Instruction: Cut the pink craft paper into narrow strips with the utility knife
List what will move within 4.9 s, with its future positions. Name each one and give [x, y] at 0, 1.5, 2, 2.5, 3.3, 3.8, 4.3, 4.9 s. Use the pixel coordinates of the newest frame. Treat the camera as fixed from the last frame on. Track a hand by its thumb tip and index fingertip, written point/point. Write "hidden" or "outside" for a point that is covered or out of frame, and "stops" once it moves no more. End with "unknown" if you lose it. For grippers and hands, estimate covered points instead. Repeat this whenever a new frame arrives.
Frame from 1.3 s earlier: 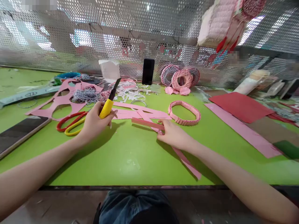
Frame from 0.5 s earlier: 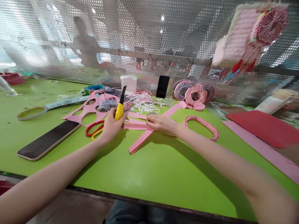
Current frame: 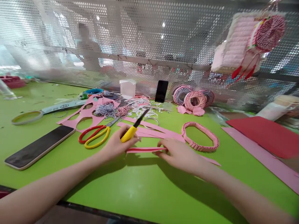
yellow and black utility knife: [130, 133] [129, 147] [137, 166] [138, 164] [139, 161] [139, 160] [142, 160] [141, 157]
long folded pink paper strip: [171, 151] [164, 162] [195, 169] [206, 167] [205, 161] stops
left hand: [139, 138]/[134, 135] [138, 150]/[134, 145] [141, 170]/[133, 172] unknown
right hand: [159, 149]/[158, 147] [157, 161]/[155, 165] [170, 165]/[172, 162] [171, 164]/[179, 163] [175, 160]/[171, 158] [174, 160]/[170, 158] stops

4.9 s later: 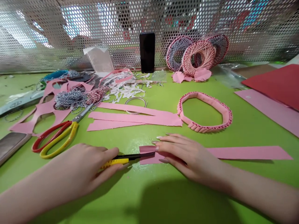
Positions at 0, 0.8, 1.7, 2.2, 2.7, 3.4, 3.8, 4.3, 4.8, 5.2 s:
yellow and black utility knife: [118, 161] [107, 160] [98, 151] [114, 145] [104, 142] [105, 144] [102, 139] [98, 141] [102, 176] [109, 183]
long folded pink paper strip: [213, 154] [210, 155] [210, 155] [180, 166] [158, 178] [148, 182] [152, 166] [163, 166] [184, 169] [185, 168]
left hand: [123, 164]/[113, 170] [112, 163]/[106, 166] [105, 161]/[101, 151] [122, 148]/[118, 145] [120, 149]/[113, 130] [121, 153]/[118, 129] [115, 145]/[113, 128] [117, 147]/[114, 132] [104, 185]/[103, 176] [112, 187]/[102, 187]
right hand: [164, 156]/[155, 153] [165, 156]/[156, 152] [165, 159]/[157, 154] [161, 152]/[153, 155] [125, 150]/[126, 138] [123, 133]/[133, 143] [138, 161]/[134, 136] [156, 153]/[160, 165] [166, 162]/[174, 168] [162, 166]/[173, 168]

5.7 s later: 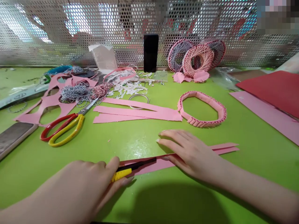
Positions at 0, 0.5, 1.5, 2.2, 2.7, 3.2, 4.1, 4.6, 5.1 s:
yellow and black utility knife: [122, 172] [124, 173] [115, 173] [108, 173] [111, 194] [115, 222] [120, 219] [115, 194] [120, 182]
long folded pink paper strip: [180, 159] [181, 158] [182, 158] [182, 159] [182, 159] [180, 159] [182, 161] [167, 167] [162, 167]
left hand: [125, 174]/[112, 180] [121, 172]/[110, 186] [116, 175]/[100, 185] [106, 169]/[96, 182] unknown
right hand: [165, 153]/[159, 145] [168, 151]/[154, 143] [170, 151]/[155, 143] [170, 150]/[156, 143] [170, 150]/[156, 143] [153, 159]/[150, 158] [166, 154]/[169, 150] [174, 157]/[180, 162] [167, 158]/[172, 160]

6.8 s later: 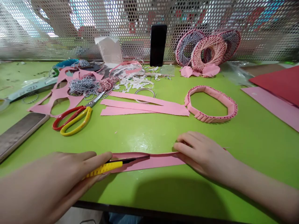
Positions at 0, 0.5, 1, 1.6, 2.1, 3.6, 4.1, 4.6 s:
yellow and black utility knife: hidden hidden [126, 205] [128, 204] [128, 204] hidden hidden [133, 163]
long folded pink paper strip: [164, 161] [163, 160] [166, 158] [165, 156] [167, 157] [166, 159] [164, 149] [159, 156]
right hand: [177, 149]/[176, 153] [177, 150]/[176, 153] [156, 152]/[161, 154] [157, 138]/[163, 143] [141, 157]/[147, 148] [156, 166]/[143, 147] [179, 150]/[187, 154] [171, 152]/[180, 147]

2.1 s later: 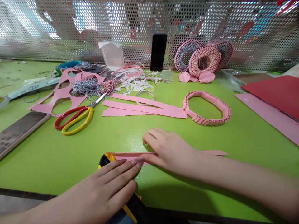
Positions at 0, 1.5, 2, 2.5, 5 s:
yellow and black utility knife: [128, 202] hidden hidden [134, 162] [118, 160]
long folded pink paper strip: [166, 157] [166, 159] [163, 149] [159, 156] [159, 155]
right hand: [141, 156]/[147, 149] [156, 165]/[143, 147] [178, 151]/[185, 155] [170, 152]/[179, 147] [173, 151]/[188, 145]

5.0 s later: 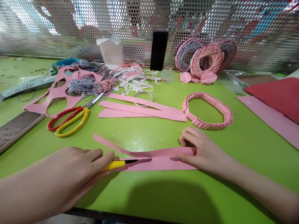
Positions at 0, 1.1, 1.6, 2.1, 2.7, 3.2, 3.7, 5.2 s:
yellow and black utility knife: [114, 165] hidden hidden [79, 186] [120, 202] [122, 203] [136, 200] [166, 203]
long folded pink paper strip: [156, 160] [152, 160] [147, 160] [140, 164] [147, 158] [153, 167] [155, 162] [165, 163]
right hand: [171, 156]/[187, 150] [171, 156]/[188, 151] [171, 156]/[187, 151] [158, 163]/[170, 153] [141, 148]/[152, 153] [149, 159]/[159, 160] [161, 159]/[159, 161] [179, 156]/[178, 162]

